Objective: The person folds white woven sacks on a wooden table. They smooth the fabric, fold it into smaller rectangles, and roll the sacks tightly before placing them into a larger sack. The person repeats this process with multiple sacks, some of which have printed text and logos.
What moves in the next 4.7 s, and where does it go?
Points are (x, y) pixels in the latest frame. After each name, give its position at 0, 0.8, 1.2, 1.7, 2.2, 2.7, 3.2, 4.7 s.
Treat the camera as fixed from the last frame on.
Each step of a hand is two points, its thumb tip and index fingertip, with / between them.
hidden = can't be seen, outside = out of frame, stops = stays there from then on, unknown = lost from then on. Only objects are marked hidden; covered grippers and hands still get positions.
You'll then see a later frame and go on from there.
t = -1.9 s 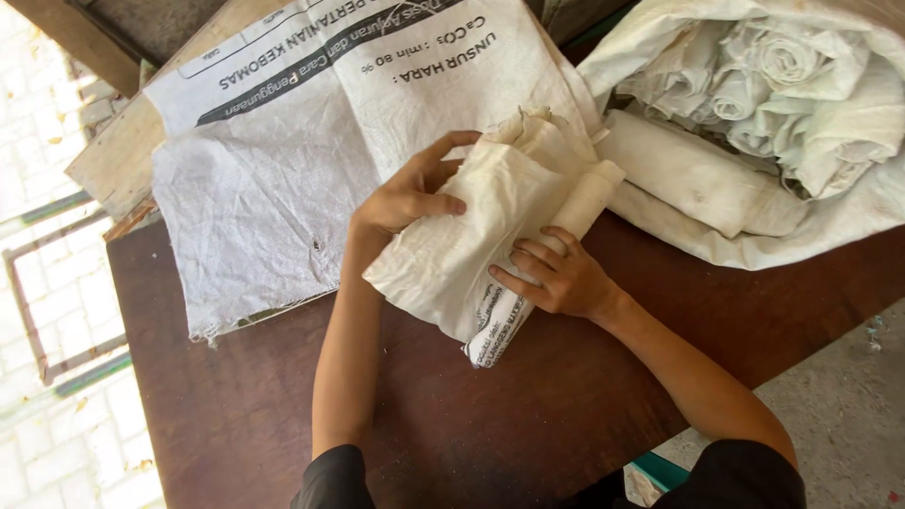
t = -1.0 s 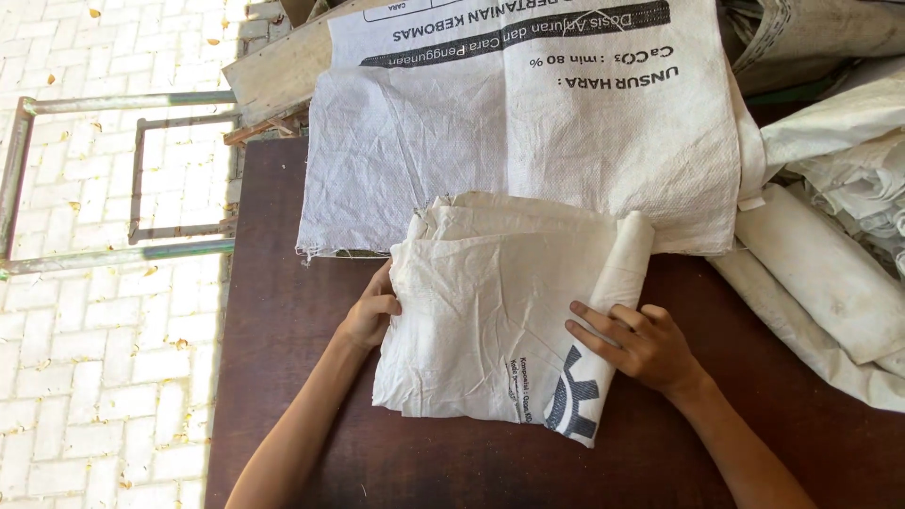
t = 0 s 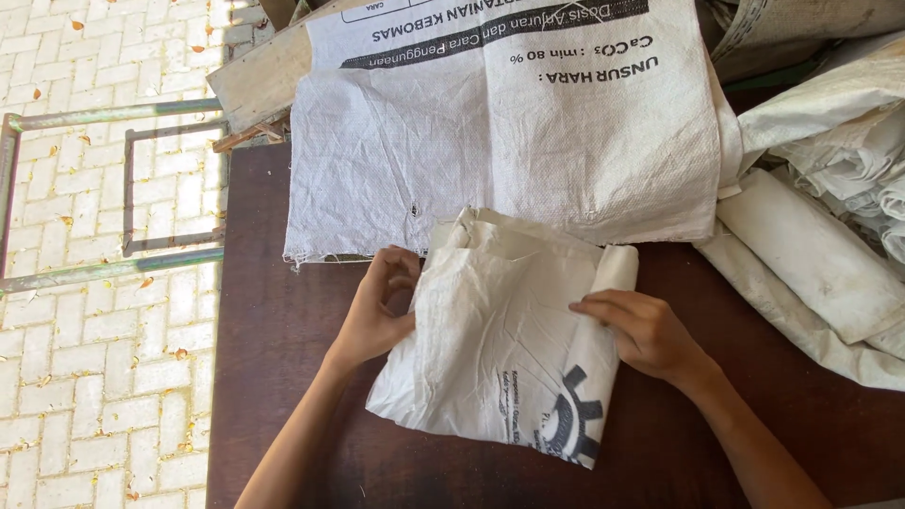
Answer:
white woven sack with gear logo: (502, 336) (540, 354) (581, 390) (566, 365) (543, 352) (534, 359) (518, 372) (487, 128)
left hand: (431, 306)/(420, 269) (507, 330)/(505, 273) (512, 345)/(511, 252) (501, 325)/(524, 315) (429, 260)/(444, 264) (418, 310)/(433, 260) (414, 332)/(425, 284) (326, 247)/(304, 207)
right hand: (602, 320)/(577, 297) (599, 390)/(602, 381) (703, 474)/(676, 441) (595, 346)/(595, 287) (585, 329)/(588, 315) (590, 278)/(597, 257) (645, 282)/(649, 272) (535, 80)/(556, 11)

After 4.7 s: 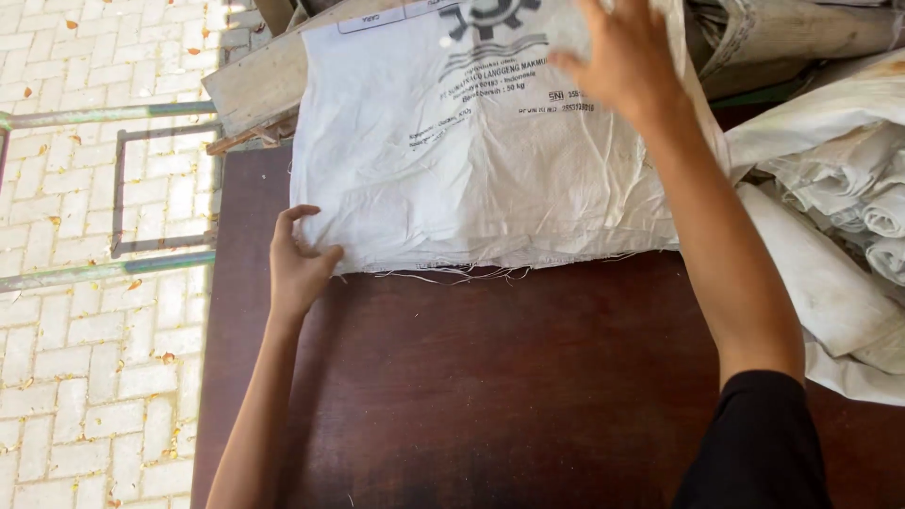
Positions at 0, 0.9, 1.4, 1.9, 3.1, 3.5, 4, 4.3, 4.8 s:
white woven sack with gear logo: (488, 134) (503, 120) (495, 133) stops
white woven sack with handwriting: (817, 276) (817, 276) (851, 270) outside (628, 312) (626, 317) (628, 323) (632, 331) (686, 292)
left hand: (327, 249)/(306, 210) (509, 254)/(499, 193) (637, 312)/(650, 300) (658, 325)/(684, 301) (588, 278)/(608, 264) (590, 280)/(604, 247) (615, 320)/(633, 276) (605, 319)/(617, 270) (575, 321)/(594, 269)
right hand: (536, 88)/(556, 22) (577, 208)/(590, 166) (772, 278)/(851, 232) (851, 264)/outside (600, 335)/(620, 300) (607, 339)/(617, 309) (603, 351)/(620, 313) (625, 359)/(640, 321) (692, 355)/(722, 287)

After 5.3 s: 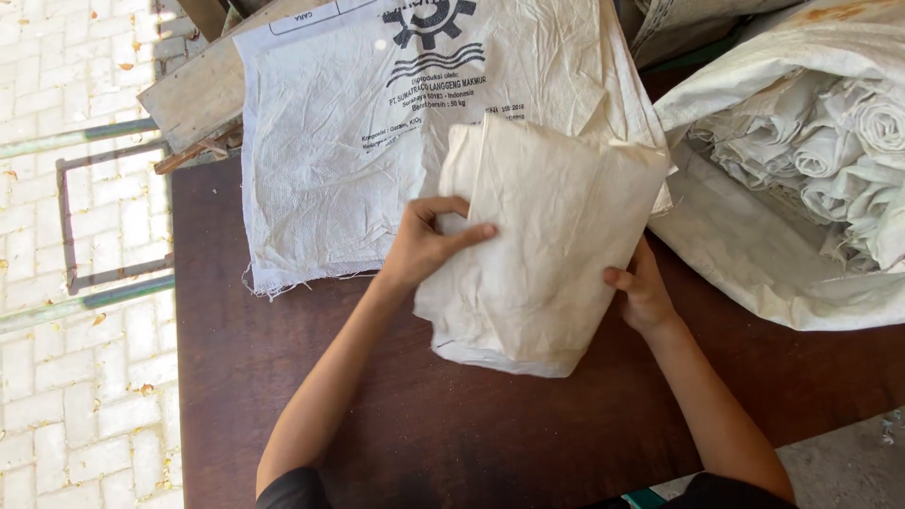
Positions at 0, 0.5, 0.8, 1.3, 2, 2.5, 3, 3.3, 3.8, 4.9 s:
white woven sack with handwriting: (537, 243) (523, 263) (586, 326) (553, 314) (539, 332) (444, 318) (439, 164) (432, 172) (424, 183) (438, 126)
left hand: (490, 241)/(476, 238) (430, 201)/(458, 173) (582, 361)/(613, 283) (438, 234)/(468, 206) (439, 263)/(443, 230) (307, 263)/(330, 200) (271, 32)/(279, 17) (317, 145)/(280, 106) (238, 197)/(210, 173) (402, 261)/(384, 189)
right hand: (606, 272)/(602, 221) (591, 268)/(628, 219) (611, 277)/(625, 243) (675, 208)/(617, 216) (503, 354)/(472, 312) (597, 251)/(570, 238) outside (515, 113)/(555, 57) (569, 119)/(599, 58) (527, 129)/(532, 99)

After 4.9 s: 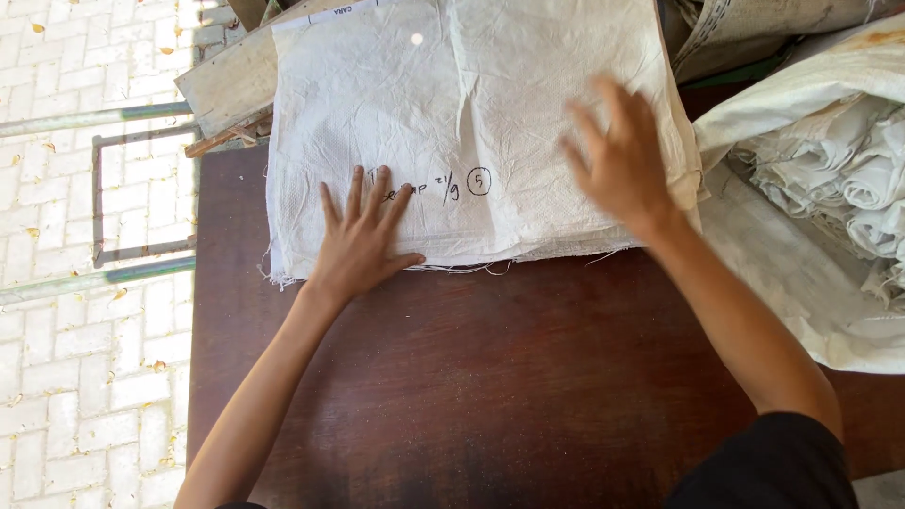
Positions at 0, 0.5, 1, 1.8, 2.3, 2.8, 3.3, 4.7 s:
white woven sack with handwriting: (474, 127) (456, 142) stops
plain white woven sack: hidden outside outside outside outside (671, 333) (481, 364) (472, 334)
left hand: (425, 261)/(415, 187) (625, 327)/(647, 306) (778, 343)/(823, 303) (766, 340)/(813, 301) (838, 367)/(861, 249) (727, 316)/(736, 248) (528, 394)/(515, 285) (415, 378)/(438, 315)
right hand: (566, 139)/(576, 110) (764, 262)/(764, 256) outside outside (833, 399)/(849, 412) (721, 502)/(760, 500) (540, 457)/(553, 342) (542, 384)/(527, 334)

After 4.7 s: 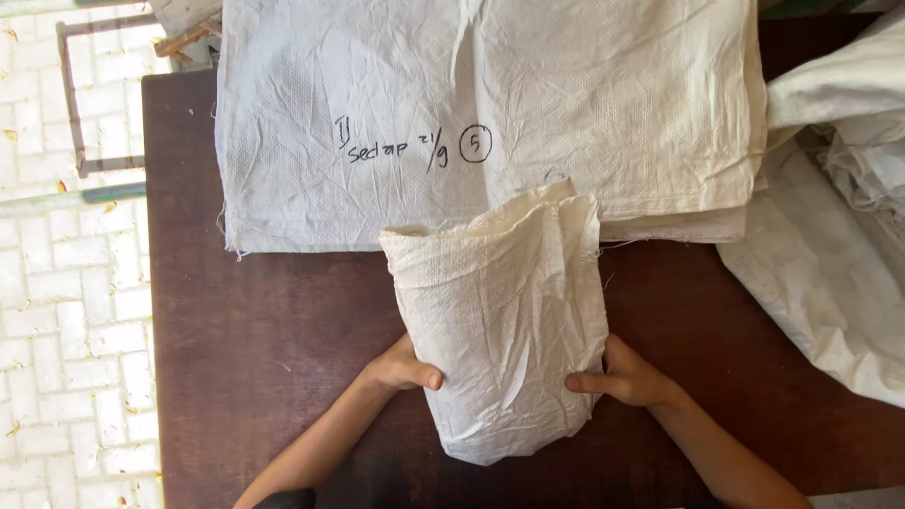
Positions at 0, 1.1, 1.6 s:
left hand: (439, 378)/(464, 294) (419, 349)/(452, 288) (395, 319)/(435, 286)
right hand: (573, 380)/(560, 319) (594, 375)/(581, 302) (606, 361)/(585, 302)

